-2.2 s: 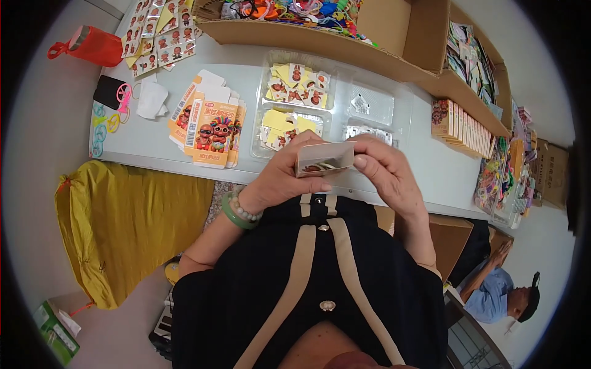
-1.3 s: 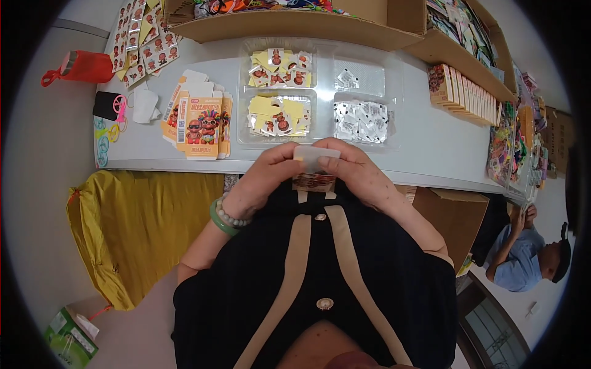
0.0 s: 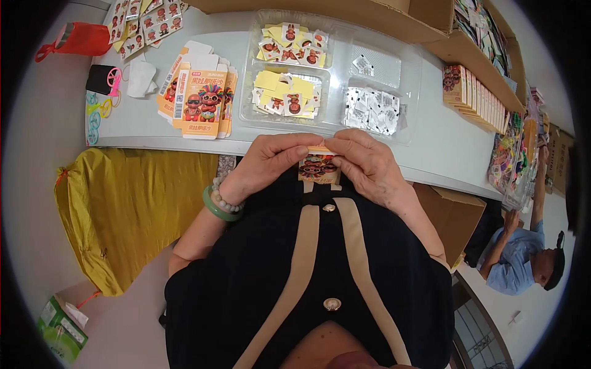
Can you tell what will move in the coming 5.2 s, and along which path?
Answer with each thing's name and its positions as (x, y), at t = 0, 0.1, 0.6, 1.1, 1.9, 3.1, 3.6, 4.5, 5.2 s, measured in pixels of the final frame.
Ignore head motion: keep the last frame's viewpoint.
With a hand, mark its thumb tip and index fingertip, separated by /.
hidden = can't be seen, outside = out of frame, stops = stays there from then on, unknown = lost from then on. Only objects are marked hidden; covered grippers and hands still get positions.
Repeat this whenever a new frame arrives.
orange printed carton: (319, 165) (319, 163) (315, 162) (319, 156) (449, 79) stops
orange printed carton: (202, 101) (202, 101) (202, 101) (202, 101) (211, 97) (295, 135) (297, 154) (317, 141) (317, 135)
left hand: (306, 150)/(319, 140) (304, 149)/(317, 139) (300, 162)/(309, 140) (298, 152)/(310, 134) (214, 101)/(183, 76) (278, 136)/(303, 113) (253, 146)/(316, 116) (313, 120)/(318, 97) (304, 129)/(295, 94)
right hand: (338, 158)/(330, 144) (338, 157)/(330, 143) (333, 157)/(328, 139) (331, 157)/(331, 128) (457, 83)/(465, 78) (314, 137)/(310, 125) (315, 165)/(294, 125) (340, 151)/(324, 121) (335, 140)/(338, 101)

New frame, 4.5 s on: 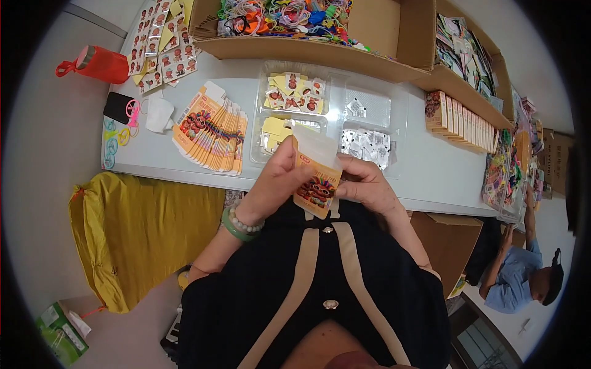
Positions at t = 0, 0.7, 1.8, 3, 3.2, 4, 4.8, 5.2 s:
orange printed carton: (317, 180) (317, 175) (327, 190) (323, 195) (319, 187) (329, 135) (329, 175) (334, 128)
blue printed card packet: hidden hidden hidden hidden hidden hidden (492, 83) (441, 97)
left hand: (313, 163)/(317, 141) (305, 169)/(298, 139) (316, 185)/(322, 158) (313, 184)/(319, 169) (302, 165)/(304, 153) (340, 141)/(345, 108) (329, 195)/(352, 163) (342, 148)/(344, 124)
right hand: (336, 188)/(323, 161) (332, 178)/(335, 143) (337, 180)/(334, 168) (348, 184)/(339, 172) (342, 176)/(334, 160) (468, 77)/(473, 77) (485, 79)/(487, 81) (464, 98)/(462, 81)

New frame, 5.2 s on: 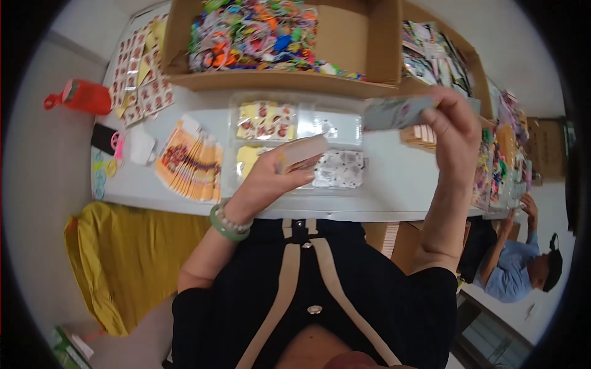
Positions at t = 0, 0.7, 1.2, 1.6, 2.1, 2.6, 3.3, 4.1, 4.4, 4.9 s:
orange printed carton: (301, 155) (263, 152) (285, 171) (225, 155) (217, 165) (224, 168) (265, 182) (273, 174) (259, 159) (266, 162)
blue printed card packet: (402, 113) (262, 146) (286, 170) (222, 150) (215, 161) (223, 165) hidden hidden (259, 155) (266, 159)
left hand: (309, 175)/(311, 149) (273, 161)/(276, 137) (289, 187)/(295, 157) (233, 165)/(236, 136) (230, 176)/(227, 146) (237, 180)/(236, 156) (285, 201)/(284, 163) (287, 195)/(290, 161) (273, 180)/(271, 152) (277, 183)/(276, 155)
right hand: (426, 109)/(423, 93) (349, 148)/(345, 137) (353, 47)/(356, 42) (295, 153)/(291, 149) (282, 168)/(283, 164) (286, 165)/(288, 162) (297, 179)/(282, 171) (300, 164)/(288, 161) (339, 122)/(337, 115) (335, 131)/(325, 122)

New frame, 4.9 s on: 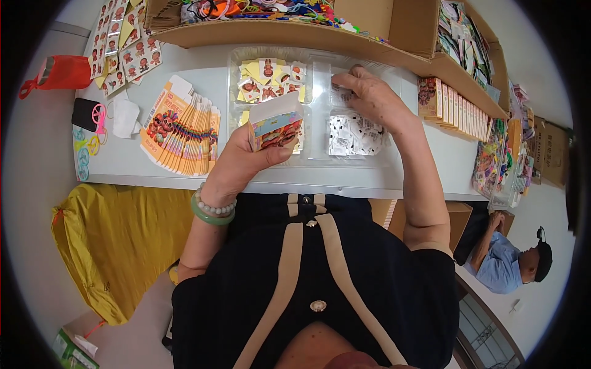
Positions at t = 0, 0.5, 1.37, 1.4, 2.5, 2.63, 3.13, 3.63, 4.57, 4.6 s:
orange printed carton: (276, 127) (280, 129) (280, 129) (273, 126) (278, 122) (279, 121) (283, 120) (290, 115) (275, 140) (275, 139)
blue printed card packet: (276, 124) (281, 124) (280, 125) (271, 121) (279, 120) (280, 119) (285, 118) (293, 111) hidden hidden
blue and yellow plastic toy: hidden hidden hidden hidden hidden (321, 20) (331, 10) (344, 84) hidden hidden
left hand: (289, 154)/(287, 119) (295, 152)/(295, 121) (293, 156)/(297, 122) (289, 153)/(292, 120) (289, 145)/(290, 112) (289, 146)/(290, 111) (292, 144)/(293, 113) (302, 142)/(304, 109) (300, 169)/(305, 140) (298, 167)/(304, 139)
right hand: (354, 97)/(342, 86) (357, 94)/(355, 88) (330, 117)/(323, 108) (340, 98)/(334, 87) (343, 16)/(341, 7) (322, 20)/(317, 8) (337, 7)/(343, 7) (356, 64)/(351, 56) (298, 153)/(272, 142) (299, 151)/(274, 140)

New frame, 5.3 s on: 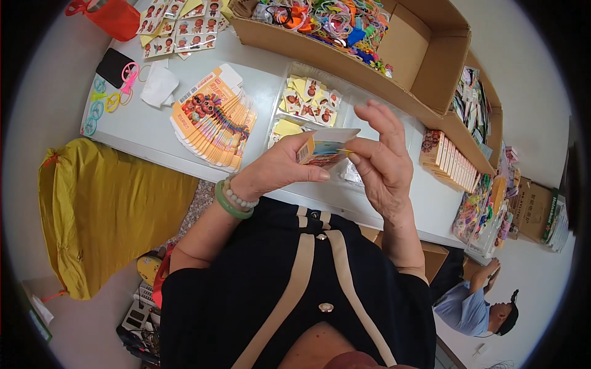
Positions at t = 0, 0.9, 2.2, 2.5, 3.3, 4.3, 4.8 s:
orange printed carton: (323, 150) (343, 186) (338, 214) (338, 217) (334, 215) (333, 213) (355, 198)
blue printed card packet: (327, 149) (334, 176) hidden hidden hidden hidden hidden
left hand: (330, 179)/(340, 144) (331, 200)/(337, 173) (324, 199)/(335, 193) (323, 199)/(329, 194) (315, 196)/(325, 192) (316, 202)/(325, 192) (320, 188)/(330, 177)
right hand: (347, 156)/(347, 145) (352, 179)/(344, 173) (339, 207)/(339, 195) (338, 203)/(337, 198) (339, 202)/(336, 194) (340, 206)/(336, 195) (343, 204)/(350, 180)

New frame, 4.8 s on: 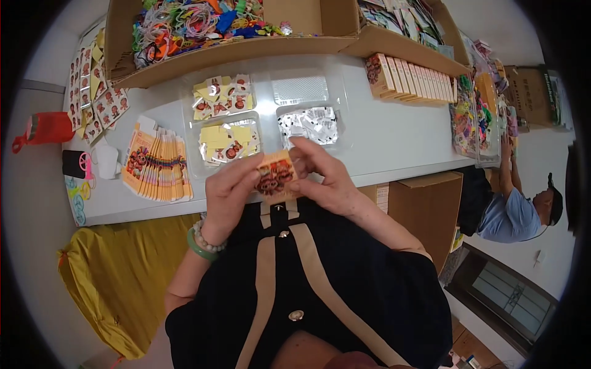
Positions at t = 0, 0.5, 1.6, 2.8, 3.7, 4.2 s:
orange printed carton: (277, 177) (375, 76) (357, 74) stops
orange printed carton: (138, 159) (138, 159) (229, 136) (251, 184) (267, 165) (273, 176)
left hand: (262, 178)/(267, 163) (213, 154)/(201, 140) (236, 165)/(180, 125) (237, 199)/(271, 153) (248, 163)/(250, 142) (255, 177)/(253, 157)
right hand: (294, 182)/(288, 156) (385, 70)/(391, 59) (238, 136)/(232, 127) (281, 196)/(264, 181) (277, 152)/(274, 130) (283, 166)/(280, 162)

